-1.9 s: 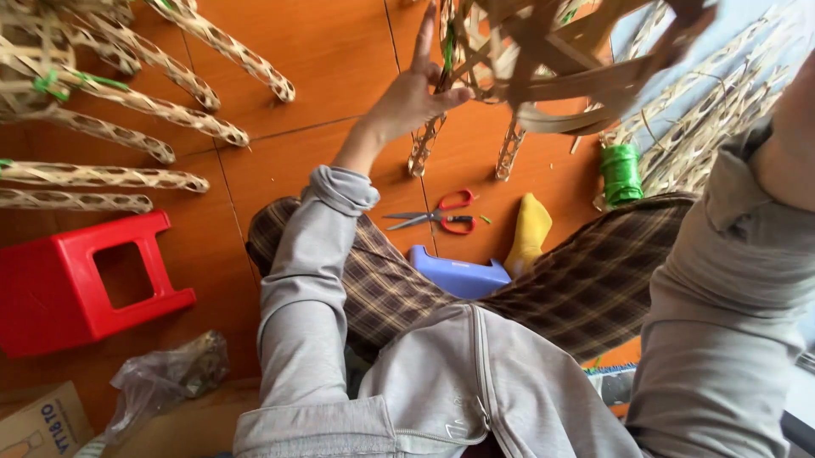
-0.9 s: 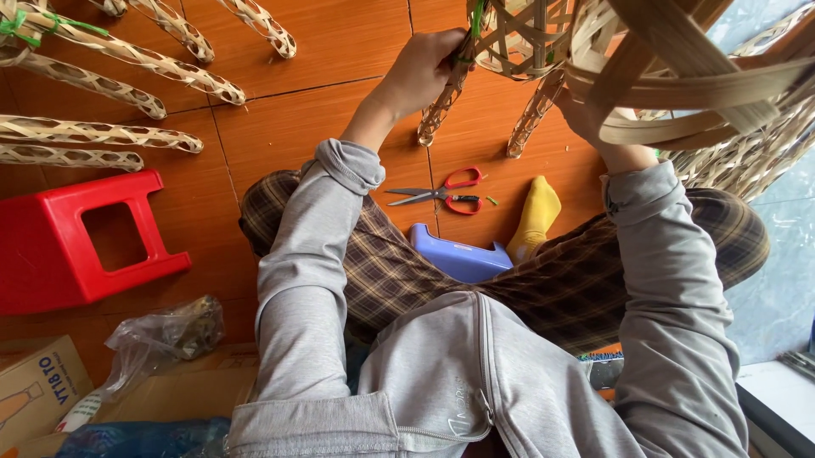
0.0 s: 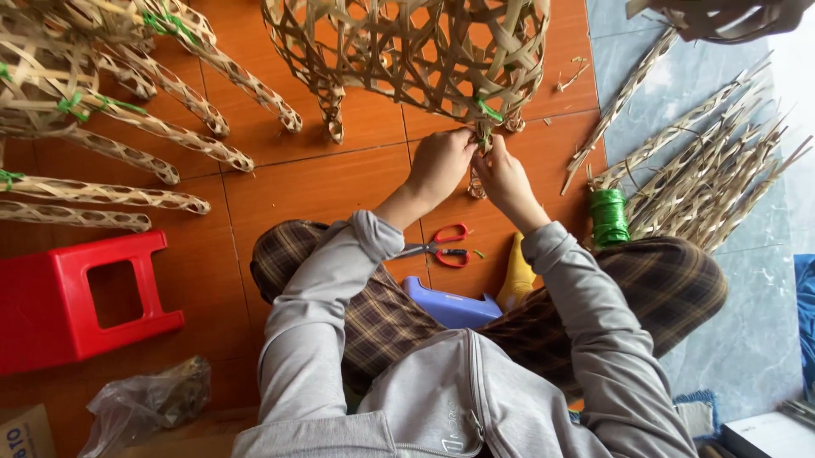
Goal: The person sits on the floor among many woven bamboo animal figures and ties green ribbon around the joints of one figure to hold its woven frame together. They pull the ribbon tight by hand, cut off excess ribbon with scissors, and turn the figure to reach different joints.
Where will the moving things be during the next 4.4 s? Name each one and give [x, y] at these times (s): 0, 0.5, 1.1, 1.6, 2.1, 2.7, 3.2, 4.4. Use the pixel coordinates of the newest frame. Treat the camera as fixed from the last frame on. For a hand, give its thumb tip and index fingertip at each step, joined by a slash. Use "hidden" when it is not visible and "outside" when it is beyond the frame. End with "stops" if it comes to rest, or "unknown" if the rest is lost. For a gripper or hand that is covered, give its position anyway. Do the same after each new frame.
woven bamboo animal figure: [420, 45] [425, 70] [444, 68] [452, 33] [431, 46] [435, 93] stops
spool of green ribbon: [607, 216] [607, 216] [607, 216] [615, 204] [566, 212] [507, 167] [485, 186] [514, 224]
left hand: [474, 146]/[476, 138] [489, 86]/[466, 105] [484, 84]/[483, 104] [479, 86]/[479, 92] [458, 100]/[450, 77] [439, 153]/[412, 107] [477, 210]/[470, 161] [135, 102]/[138, 92]
right hand: [472, 156]/[487, 143] [468, 165]/[479, 160] [518, 166]/[532, 150] [610, 210]/[613, 199] [548, 209]/[586, 203] [528, 176]/[506, 168] [509, 198]/[483, 171] [527, 194]/[502, 197]

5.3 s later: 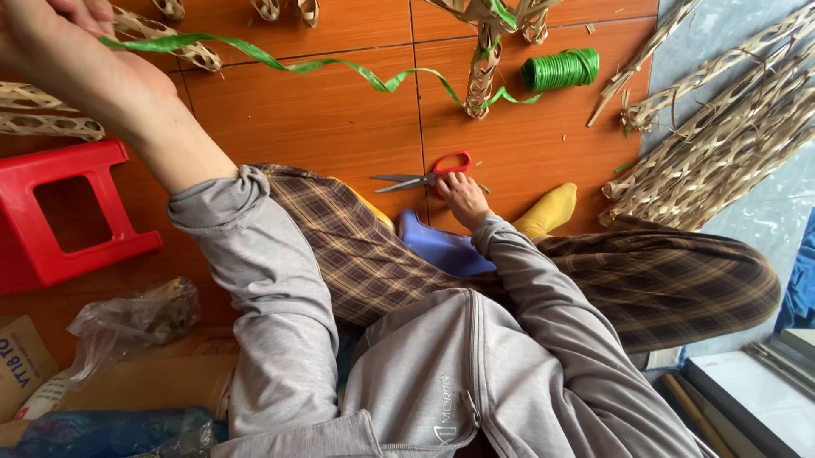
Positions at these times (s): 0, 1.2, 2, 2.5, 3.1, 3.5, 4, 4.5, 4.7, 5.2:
red-handled scissors: [430, 178] [565, 133] [526, 155] [515, 183] stops
length of green ribbon: [306, 66] [290, 124] [408, 212] [469, 218] [475, 214] [457, 184] [445, 205] [453, 200] [453, 209] [544, 125]
left hand: outside/[58, 29] outside/[1, 161] [471, 112]/[476, 105] [514, 115]/[515, 111] [527, 146]/[525, 137] [527, 154]/[520, 147] [509, 133]/[507, 128] [522, 129]/[520, 119] [522, 132]/[516, 124] [547, 148]/[538, 129]
right hand: [452, 200]/[443, 180] [546, 159]/[575, 126] [519, 179]/[530, 138] [495, 167]/[493, 167] [534, 140]/[539, 138] [530, 147]/[533, 145] [521, 142]/[524, 142] [524, 142]/[527, 136] [519, 137]/[515, 135] [540, 117]/[545, 110]

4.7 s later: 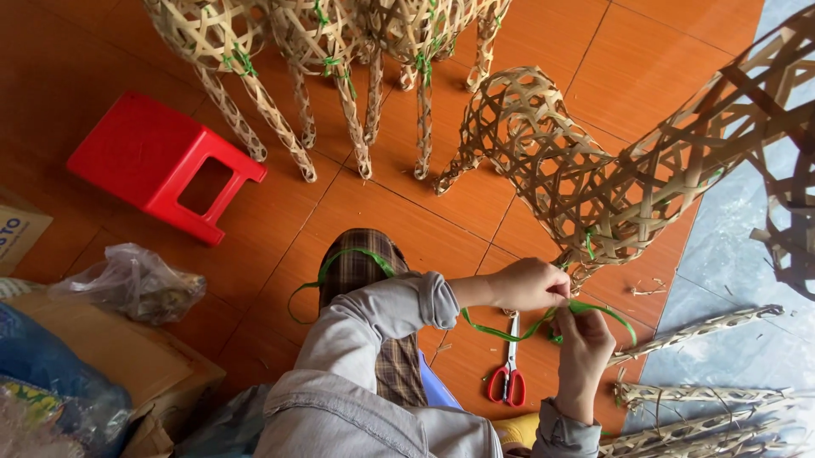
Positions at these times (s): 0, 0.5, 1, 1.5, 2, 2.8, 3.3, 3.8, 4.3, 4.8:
woven bamboo animal figure: [592, 184] [592, 184] [592, 184] [592, 184] [592, 184] [592, 184] [592, 184] [611, 173] [615, 180] [607, 181]
length of green ribbon: [490, 331] [582, 310] [589, 264] [485, 161] [540, 340] [586, 325] [594, 303] [629, 257] [627, 269] [590, 291]
length of green ribbon: hidden hidden [587, 293] [464, 235] [480, 345] [496, 376] stops
left hand: [565, 306]/[562, 300] [579, 324]/[577, 310] [540, 195]/[547, 209] [417, 90]/[427, 97] [559, 337]/[560, 342] [588, 332]/[612, 310] [579, 292]/[581, 288] [614, 236]/[610, 226] [644, 244]/[632, 226] [631, 240]/[636, 233]
right hand: [563, 308]/[561, 305] [580, 305]/[584, 302] [662, 343]/[661, 335] outside [546, 344]/[556, 325] [584, 333]/[580, 321] [630, 319]/[639, 306] [643, 276]/[648, 281] [664, 255]/[665, 268] [652, 242]/[650, 239]

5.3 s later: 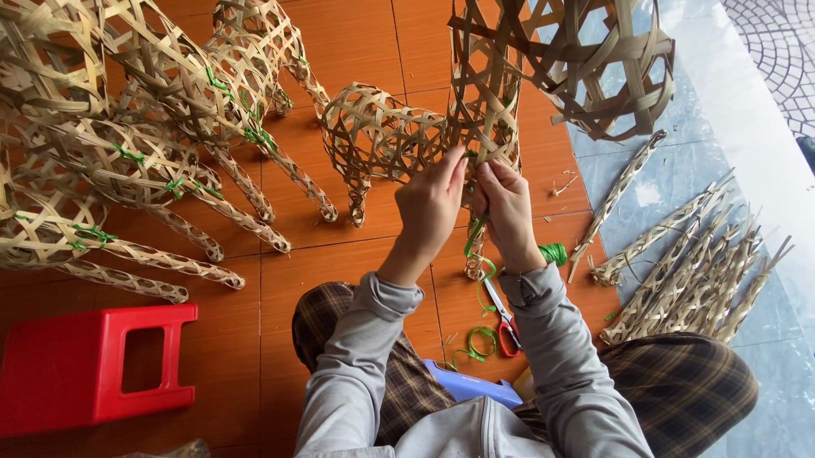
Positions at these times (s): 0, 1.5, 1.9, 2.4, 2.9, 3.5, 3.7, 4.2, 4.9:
woven bamboo animal figure: [433, 140] [420, 152] [420, 152] [414, 146] [415, 146] [414, 146] [419, 147] [422, 132] [427, 142]
length of green ribbon: [476, 242] [475, 206] [451, 236] [462, 234] [447, 251] [426, 238] [436, 247] [488, 223] [544, 239]
left hand: [463, 163]/[459, 150] [474, 201]/[475, 189] [468, 202]/[471, 195] [467, 193]/[467, 197] [448, 196]/[446, 193] [461, 194]/[459, 198] [463, 186]/[459, 192] [476, 160]/[468, 162] [485, 179]/[486, 169]
right hand: [484, 165]/[472, 171] [479, 209]/[482, 208] [486, 192]/[485, 183] [471, 201]/[475, 187] [476, 202]/[478, 197] [488, 191]/[484, 196] [476, 196]/[481, 202] [480, 179]/[484, 178] [498, 174]/[493, 153]

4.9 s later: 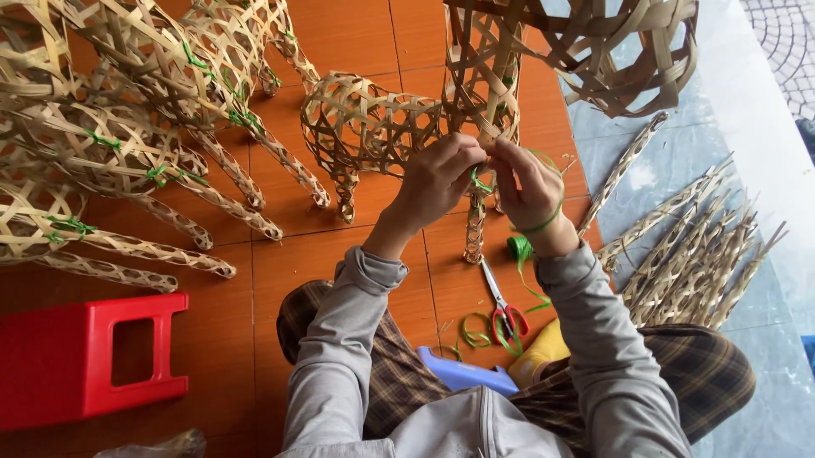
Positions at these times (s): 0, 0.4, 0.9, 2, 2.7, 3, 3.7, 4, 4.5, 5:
red-handled scissors: [502, 308] [502, 308] [502, 308] [502, 291] [512, 281] [528, 261] [479, 198] [529, 260] stops
length of green ribbon: [541, 226] [547, 194] [549, 227] [466, 253] [455, 226] [446, 230] [434, 239] [446, 244] [430, 275] [483, 197]
left hand: [480, 164]/[482, 154] [477, 152]/[475, 122] [468, 154]/[461, 144] [470, 155]/[465, 155] [463, 159]/[453, 169] [462, 160]/[453, 172] [448, 168]/[450, 172] [451, 184]/[452, 185] [460, 215]/[463, 211] [447, 164]/[448, 153]
right hand: [494, 158]/[490, 136] [485, 154]/[484, 145] [480, 161]/[477, 155] [486, 307]/[485, 295] [505, 281]/[507, 285] [520, 265]/[519, 257] [485, 227]/[470, 211] [516, 260]/[528, 262] [445, 242]/[442, 218] [477, 202]/[485, 182]

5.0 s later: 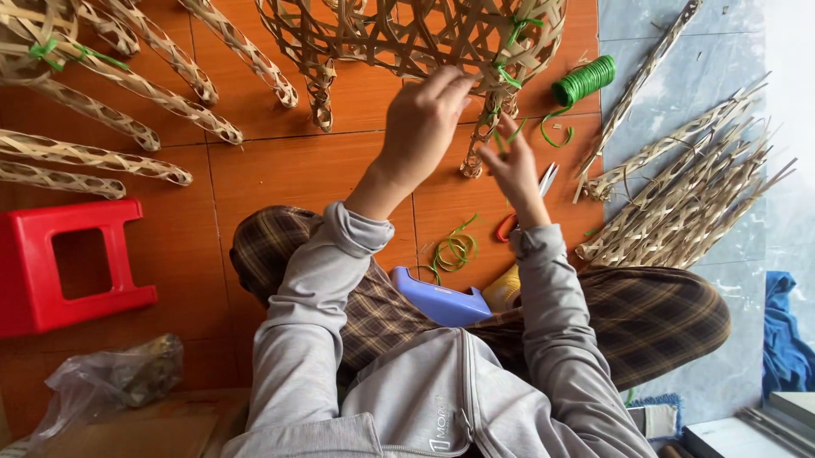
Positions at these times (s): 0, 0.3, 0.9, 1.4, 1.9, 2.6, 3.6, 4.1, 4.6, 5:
woven bamboo animal figure: [420, 36] [423, 43] [420, 45] [418, 43] [416, 52] [419, 51] [415, 27] [420, 35] [409, 41] [419, 53]
length of green ribbon: [499, 137] [478, 206] [479, 207] [473, 213] [496, 190] [512, 217] [502, 339] [530, 344] [544, 379] [545, 320]
left hand: [464, 94]/[467, 78] [471, 93]/[470, 84] [474, 89]/[476, 85] [478, 85]/[483, 81] [478, 90]/[473, 93] [483, 90]/[473, 97] [487, 94]/[475, 101] [487, 97]/[476, 101] [472, 96]/[463, 103] [471, 113]/[461, 115]
right hand: [489, 141]/[501, 115] [462, 154]/[467, 131] [459, 150]/[467, 134] [463, 152]/[472, 137] [515, 146]/[509, 144] [532, 171]/[520, 153] outside outside [614, 154]/[600, 156] [632, 448]/[586, 456]

